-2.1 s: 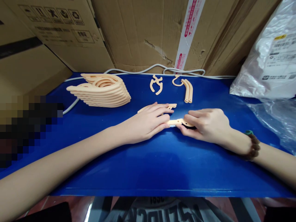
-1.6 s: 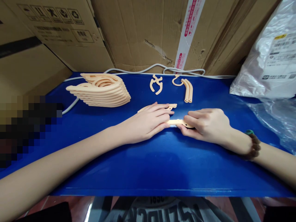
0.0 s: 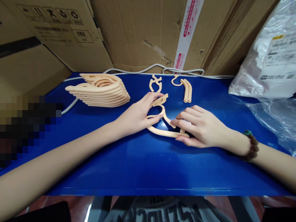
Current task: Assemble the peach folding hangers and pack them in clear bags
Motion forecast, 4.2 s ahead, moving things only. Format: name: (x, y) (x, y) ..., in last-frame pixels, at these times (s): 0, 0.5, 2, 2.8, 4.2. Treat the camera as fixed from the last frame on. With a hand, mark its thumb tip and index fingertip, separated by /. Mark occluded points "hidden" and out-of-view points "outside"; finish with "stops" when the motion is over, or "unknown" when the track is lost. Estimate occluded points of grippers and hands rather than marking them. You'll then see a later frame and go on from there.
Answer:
peach folding hanger: (163, 120) (161, 121) (164, 116) (169, 121) (169, 115)
left hand: (161, 115)/(166, 96) (162, 118)/(165, 99) (154, 112)/(167, 106) (167, 137)/(169, 106) (165, 126)/(173, 100)
right hand: (175, 139)/(173, 125) (174, 140)/(169, 131) (178, 118)/(173, 112) (174, 139)/(169, 114) (180, 110)/(184, 118)

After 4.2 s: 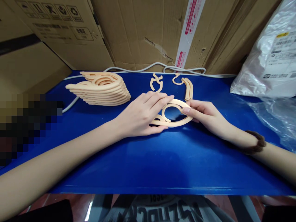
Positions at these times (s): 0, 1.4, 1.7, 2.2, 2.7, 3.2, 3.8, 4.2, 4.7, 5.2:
peach folding hanger: (170, 114) (170, 115) (171, 115) (170, 116) (170, 116) (170, 116) (168, 110) (160, 82) (98, 52) (98, 74)
left hand: (166, 125)/(174, 99) (169, 133)/(174, 99) (168, 130)/(173, 99) (168, 129)/(174, 100) (168, 128)/(174, 101) (169, 132)/(176, 100) (165, 121)/(174, 95) (157, 103)/(162, 53) (99, 75)/(97, 30) (99, 84)/(102, 62)
right hand: (182, 109)/(185, 117) (181, 111)/(187, 119) (181, 111)/(188, 119) (181, 111)/(187, 119) (181, 111)/(187, 120) (180, 111)/(189, 119) (188, 98)/(185, 110) (179, 117)/(177, 116) (178, 119)/(177, 120) (178, 119)/(177, 121)

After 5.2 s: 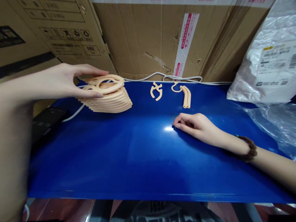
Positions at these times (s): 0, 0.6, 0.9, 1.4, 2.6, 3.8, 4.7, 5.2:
left hand: (103, 94)/(106, 74) (98, 96)/(105, 78) (99, 97)/(106, 78) (98, 98)/(104, 75) (89, 99)/(96, 76) (88, 84)/(87, 72) (97, 83)/(93, 81) (100, 86)/(96, 81)

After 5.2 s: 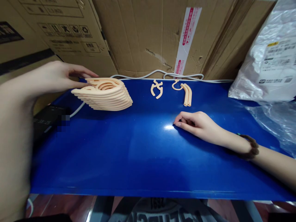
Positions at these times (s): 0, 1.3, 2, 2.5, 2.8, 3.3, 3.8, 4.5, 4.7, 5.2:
curved peach hanger arm: (186, 94) (186, 94) (187, 96) (175, 105) (173, 107) (172, 108) (162, 118) (152, 128) (152, 125) (153, 119)
curved peach hanger arm: (190, 94) (190, 94) (190, 95) (180, 123) (180, 124) (180, 124) (193, 126) (185, 113) (184, 115) (184, 115)
peach hanger hook: (176, 85) (176, 85) (176, 85) (176, 85) (176, 85) (178, 86) (180, 86) (173, 78) (175, 84) (168, 93)
right hand: (176, 124)/(176, 126) (176, 124)/(176, 126) (182, 114)/(185, 106) (177, 145)/(177, 140) (184, 101)/(181, 97) (177, 84)/(176, 85) (178, 82)/(178, 85) (175, 85)/(174, 84) (172, 91)/(174, 92) (167, 99)/(170, 101)

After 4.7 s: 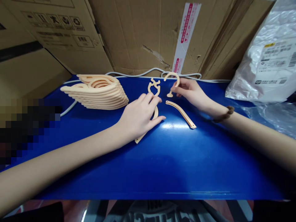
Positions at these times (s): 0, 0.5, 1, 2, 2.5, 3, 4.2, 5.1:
curved peach hanger arm: (149, 125) (150, 118) (149, 117) (139, 111) (139, 106) (141, 110) stops
peach hanger hook: (173, 83) (165, 92) (167, 92) (166, 94) (165, 95) (164, 98) (167, 97) (167, 99)
left hand: (164, 116)/(160, 103) (156, 115)/(158, 110) (159, 116)/(159, 111) (157, 109)/(152, 109) (156, 106)/(156, 104) (158, 110)/(157, 108) (160, 112)/(163, 106) (160, 113)/(159, 111)
right hand: (170, 89)/(172, 91) (164, 97)/(167, 100) (167, 97)/(167, 93) (166, 96)/(166, 86) (165, 98)/(163, 90) (164, 103)/(162, 91) (166, 99)/(166, 92) (165, 101)/(167, 92)

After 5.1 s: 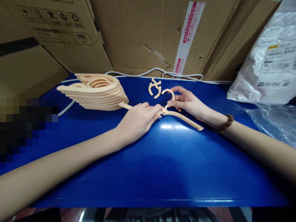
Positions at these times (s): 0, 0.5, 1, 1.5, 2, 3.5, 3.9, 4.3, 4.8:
curved peach hanger arm: (140, 111) (139, 110) (140, 110) (141, 110) (139, 109) (148, 120) (147, 122) (148, 125) (148, 126)
peach hanger hook: (169, 100) (169, 100) (169, 101) (168, 101) (167, 98) (163, 94) (164, 98) (167, 99) (167, 103)
left hand: (161, 114)/(160, 113) (160, 115)/(162, 110) (160, 114)/(163, 111) (161, 114)/(164, 110) (161, 106)/(162, 110) (167, 103)/(169, 106) (168, 107)/(172, 108) (169, 111)/(173, 112) (170, 111)/(174, 115)
right hand: (167, 102)/(168, 93) (166, 103)/(162, 90) (166, 104)/(162, 92) (166, 105)/(161, 91) (169, 107)/(169, 92) (182, 118)/(182, 118) (179, 120)/(181, 117) (180, 120)/(179, 116) (179, 121)/(180, 119)

